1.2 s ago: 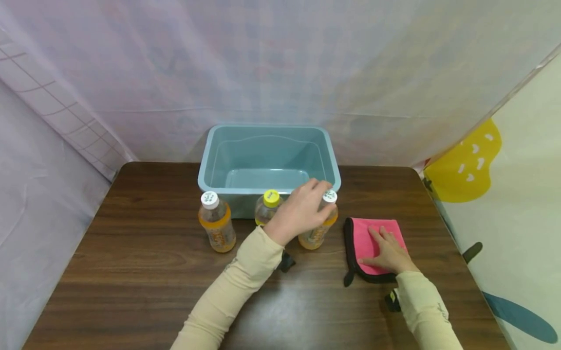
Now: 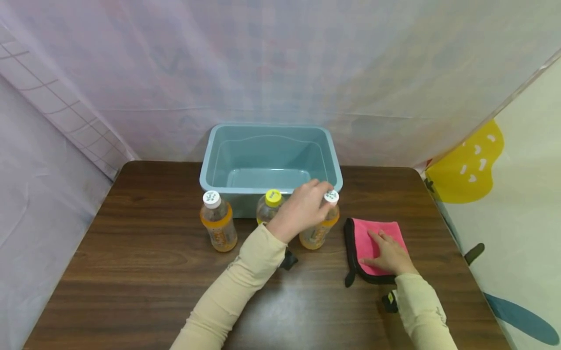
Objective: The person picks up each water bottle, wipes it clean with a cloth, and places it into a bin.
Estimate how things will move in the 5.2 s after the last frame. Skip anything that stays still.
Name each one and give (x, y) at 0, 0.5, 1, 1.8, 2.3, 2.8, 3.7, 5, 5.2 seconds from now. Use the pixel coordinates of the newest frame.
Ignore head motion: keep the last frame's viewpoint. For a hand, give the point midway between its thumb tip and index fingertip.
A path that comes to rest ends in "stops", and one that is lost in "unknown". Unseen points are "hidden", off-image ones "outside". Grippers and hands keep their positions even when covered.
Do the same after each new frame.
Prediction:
pink cloth with black trim: (374, 250) (374, 251) (372, 253) (372, 253) (369, 240) (368, 224) (344, 219) (329, 249) (331, 245)
right hand: (369, 244) (370, 245) (370, 247) (375, 248) (378, 232) (376, 220) (348, 213) (335, 239) (338, 234)

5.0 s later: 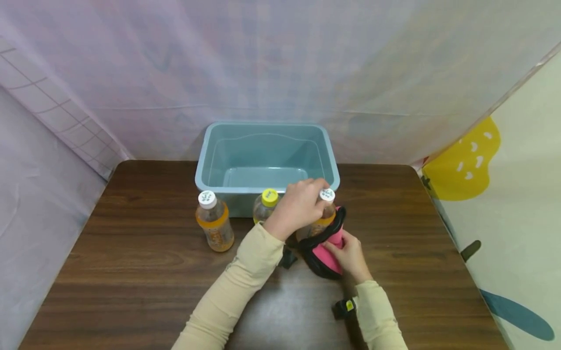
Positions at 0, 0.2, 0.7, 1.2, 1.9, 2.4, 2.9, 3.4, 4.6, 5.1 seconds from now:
pink cloth with black trim: (326, 248) (329, 244) (338, 223) (332, 236) (328, 241) (337, 220) (333, 234) (325, 248) (339, 249) (350, 232)
right hand: (333, 237) (335, 233) (342, 214) (337, 227) (336, 230) (342, 211) (338, 223) (331, 237) (346, 239) (357, 224)

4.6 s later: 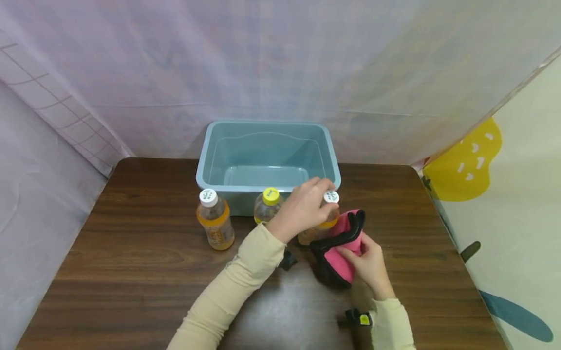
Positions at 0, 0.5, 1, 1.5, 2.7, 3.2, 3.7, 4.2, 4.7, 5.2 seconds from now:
pink cloth with black trim: (339, 249) (350, 231) (341, 226) (333, 236) (333, 238) (335, 230) (325, 251) (326, 251) (338, 228) (332, 241)
right hand: (346, 239) (358, 224) (346, 215) (340, 227) (341, 226) (342, 220) (334, 238) (334, 237) (343, 219) (340, 229)

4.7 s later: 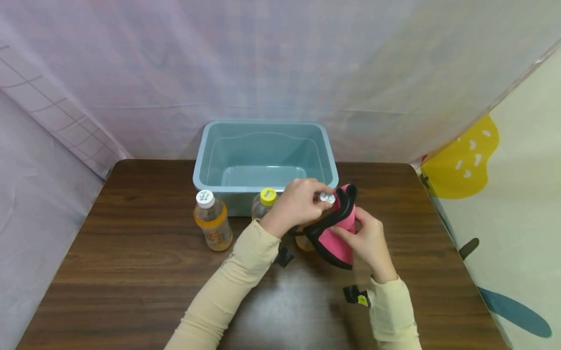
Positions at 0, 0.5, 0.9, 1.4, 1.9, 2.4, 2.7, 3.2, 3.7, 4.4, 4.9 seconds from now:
pink cloth with black trim: (336, 227) (330, 241) (322, 253) (324, 253) (337, 245) (339, 227) (336, 225) (328, 239) (321, 252) (334, 221) (326, 242)
right hand: (341, 218) (338, 228) (331, 238) (333, 238) (345, 234) (345, 217) (341, 215) (336, 230) (327, 241) (340, 213) (331, 231)

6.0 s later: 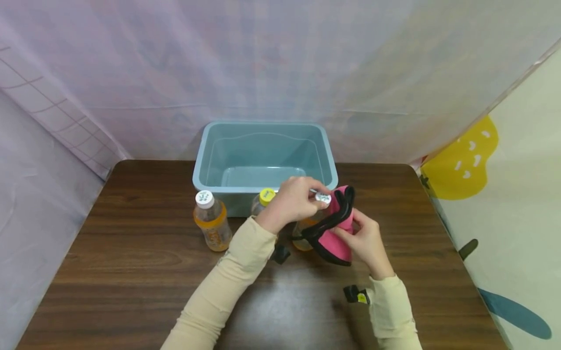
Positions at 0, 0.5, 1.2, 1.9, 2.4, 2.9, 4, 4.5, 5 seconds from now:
pink cloth with black trim: (333, 227) (323, 246) (324, 250) (341, 225) (336, 222) (334, 227) (324, 247) (334, 224) (327, 238)
right hand: (340, 219) (330, 234) (332, 235) (348, 216) (342, 212) (338, 216) (332, 233) (339, 213) (335, 229)

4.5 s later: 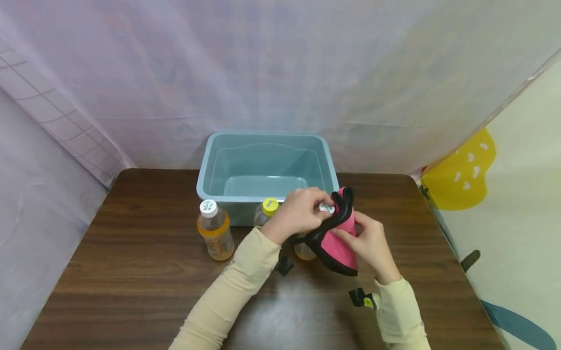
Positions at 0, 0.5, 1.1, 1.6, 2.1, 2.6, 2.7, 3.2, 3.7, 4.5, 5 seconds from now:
pink cloth with black trim: (336, 232) (329, 247) (324, 261) (332, 243) (334, 234) (326, 252) (324, 255) (324, 258) (335, 235) (372, 249) (368, 266)
right hand: (341, 222) (337, 238) (330, 247) (340, 231) (340, 224) (334, 240) (332, 243) (331, 243) (343, 226) (377, 239) (370, 260)

